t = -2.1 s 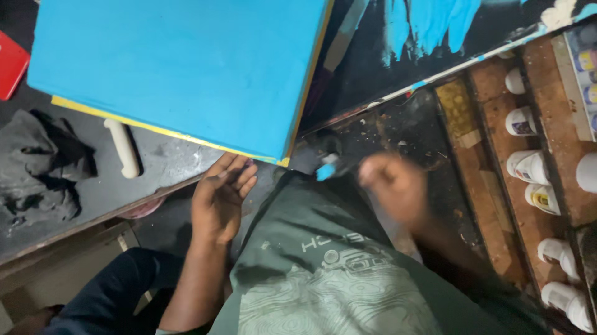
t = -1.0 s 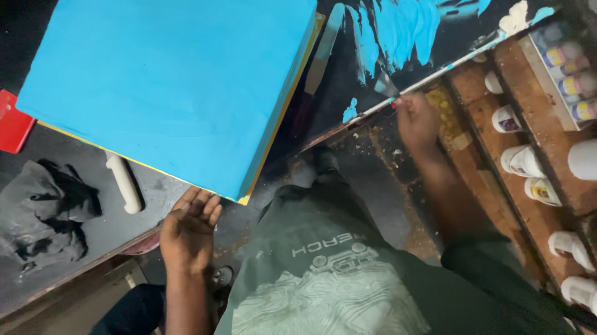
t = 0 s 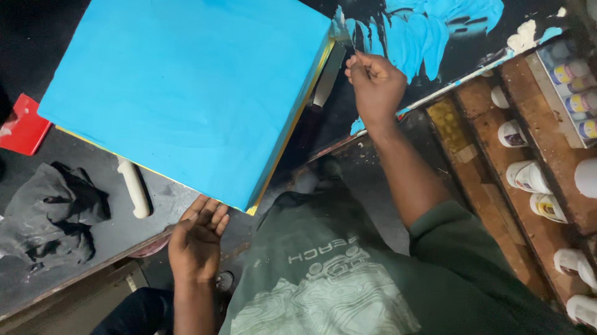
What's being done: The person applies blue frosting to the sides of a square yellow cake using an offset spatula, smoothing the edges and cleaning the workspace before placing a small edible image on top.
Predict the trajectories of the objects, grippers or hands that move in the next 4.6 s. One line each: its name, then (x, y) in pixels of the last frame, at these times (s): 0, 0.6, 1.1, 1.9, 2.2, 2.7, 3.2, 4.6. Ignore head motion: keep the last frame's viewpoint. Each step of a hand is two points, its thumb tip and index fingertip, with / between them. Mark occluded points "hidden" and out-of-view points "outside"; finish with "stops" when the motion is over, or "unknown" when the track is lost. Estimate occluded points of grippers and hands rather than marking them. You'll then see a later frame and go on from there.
square blue frosted cake on yellow board: (188, 88) (186, 90) (181, 99) (171, 126) (172, 133) (177, 129) (167, 125) (160, 127)
triangular metal icing scraper: (345, 33) (328, 53) (303, 108) (272, 195) (266, 219) (386, 147) (415, 96) (382, 82)
left hand: (191, 217)/(209, 194) (192, 218)/(208, 194) (192, 219)/(209, 194) (200, 223)/(214, 194) (204, 222)/(217, 191) (167, 224)/(182, 192) (86, 229)/(91, 200) (105, 224)/(113, 198)
right hand: (354, 59)/(353, 54) (330, 84)/(330, 75) (308, 138)/(308, 127) (286, 221)/(286, 210) (285, 245)/(285, 233) (410, 155)/(409, 149) (428, 109)/(430, 102) (397, 105)/(387, 85)

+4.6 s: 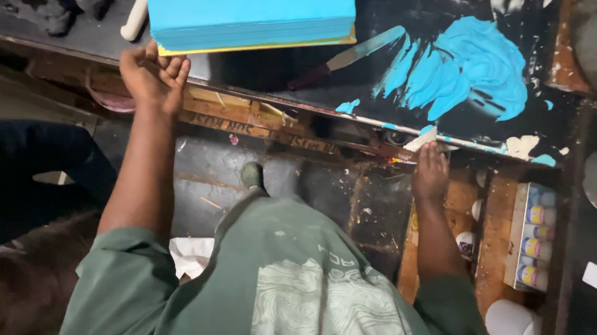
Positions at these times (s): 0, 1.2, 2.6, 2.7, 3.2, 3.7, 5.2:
square blue frosted cake on yellow board: (252, 20) (291, 0) outside outside outside outside (269, 23)
triangular metal icing scraper: (424, 140) (448, 145) (451, 49) (450, 48) (432, 55) (406, 67) (305, 129)
left hand: (139, 51)/(162, 37) (211, 80)/(245, 84) (219, 77)/(250, 82) (219, 77)/(250, 82) (220, 79)/(251, 83) (221, 81)/(251, 86) (222, 90)/(256, 89)
right hand: (420, 166)/(427, 145) (450, 162)/(451, 163) (436, 74)/(440, 70) (434, 73)/(438, 69) (413, 77)/(419, 73) (387, 89)/(395, 82) (301, 161)/(309, 151)

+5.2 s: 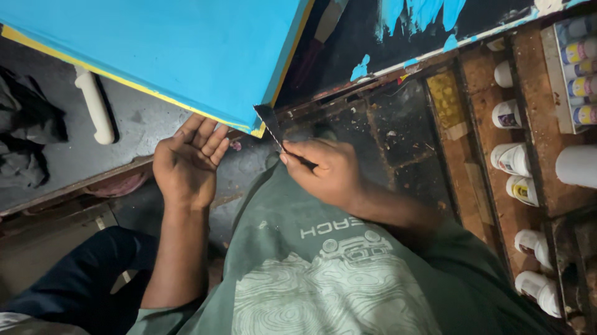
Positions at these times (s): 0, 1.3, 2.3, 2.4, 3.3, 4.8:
square blue frosted cake on yellow board: (173, 42) (167, 52) (156, 17) (156, 19) outside outside
triangular metal icing scraper: (269, 124) (363, 60) (351, 6) outside outside outside
left hand: (177, 134)/(206, 110) (114, 137)/(138, 109) (137, 140)/(152, 107) (146, 133)/(164, 104) (94, 115)/(157, 108) (104, 116)/(163, 104)
right hand: (285, 156)/(286, 141) (377, 82)/(368, 67) (370, 20)/(368, 21) (378, 18)/(377, 18) outside outside

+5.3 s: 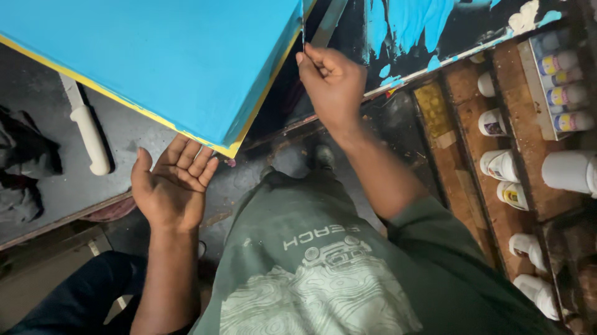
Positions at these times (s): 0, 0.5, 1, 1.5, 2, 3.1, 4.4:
square blue frosted cake on yellow board: (159, 48) (161, 67) (180, 87) (184, 91) (167, 72) (163, 50) (165, 34)
triangular metal icing scraper: (303, 23) (274, 68) (251, 120) (222, 173) (383, 108) (367, 55) outside
left hand: (138, 150)/(191, 132) (136, 151)/(191, 130) (139, 152)/(194, 129) (137, 150)/(194, 126) (274, 122)/(262, 104) (168, 146)/(182, 114) (160, 149)/(174, 117)
right hand: (301, 56)/(303, 47) (277, 102)/(279, 91) (262, 152)/(263, 139) (256, 189)/(255, 176) (395, 126)/(396, 118) (381, 80)/(382, 84) (339, 2)/outside

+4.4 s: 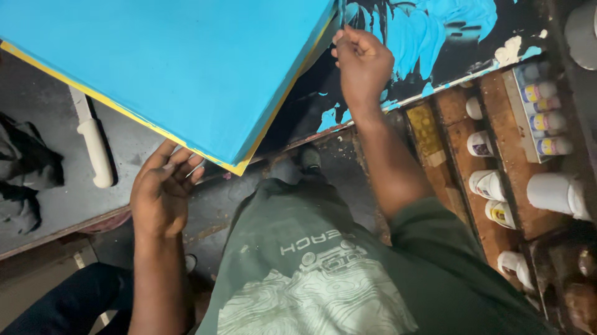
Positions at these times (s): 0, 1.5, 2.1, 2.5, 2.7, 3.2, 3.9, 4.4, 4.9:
square blue frosted cake on yellow board: (177, 58) (189, 99) (176, 97) (180, 82) (180, 83) (173, 85) (168, 72) (141, 56) (143, 21)
triangular metal icing scraper: (341, 15) (257, 151) (277, 196) (402, 112) (364, 108) (343, 120) (358, 55) (363, 42) (388, 22)
left hand: (167, 168)/(180, 135) (167, 171)/(179, 131) (141, 170)/(178, 136) (133, 168)/(165, 138) (112, 162)/(146, 135) (16, 184)/(47, 147) (37, 177)/(52, 140) (116, 170)/(142, 148) (83, 155)/(143, 141)
right hand: (343, 35)/(342, 27) (270, 182)/(270, 168) (316, 189)/(314, 186) (403, 133)/(405, 121) (383, 129)/(380, 110) (363, 138)/(351, 120) (377, 70)/(379, 66) (379, 58)/(378, 59) (396, 51)/(392, 50)

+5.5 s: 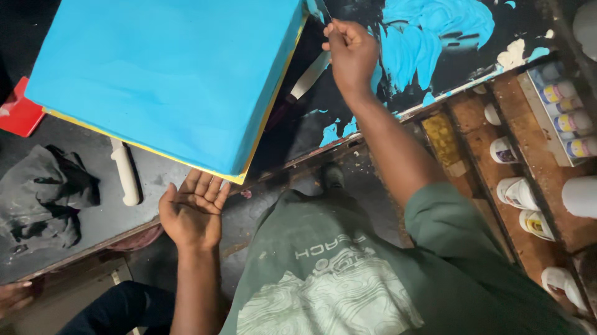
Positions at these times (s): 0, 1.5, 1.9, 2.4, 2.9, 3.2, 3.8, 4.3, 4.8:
square blue frosted cake on yellow board: (173, 70) (169, 92) (169, 110) (174, 123) (177, 129) (181, 133) (172, 129) (191, 129) (197, 125)
triangular metal icing scraper: (320, 9) (297, 46) (284, 70) (270, 105) (257, 145) (249, 171) (322, 151) (369, 120) (363, 112)
left hand: (169, 185)/(204, 163) (179, 191)/(207, 164) (177, 195)/(205, 167) (179, 199)/(206, 169) (179, 198)/(206, 166) (178, 197)/(204, 164) (171, 198)/(201, 165) (112, 201)/(141, 164) (60, 200)/(79, 165)
right hand: (332, 27)/(330, 22) (298, 72)/(299, 64) (287, 98)/(289, 90) (277, 135)/(277, 125) (268, 175)/(267, 163) (264, 199)/(263, 186) (351, 154)/(350, 152) (381, 138)/(383, 130) (372, 132)/(372, 120)

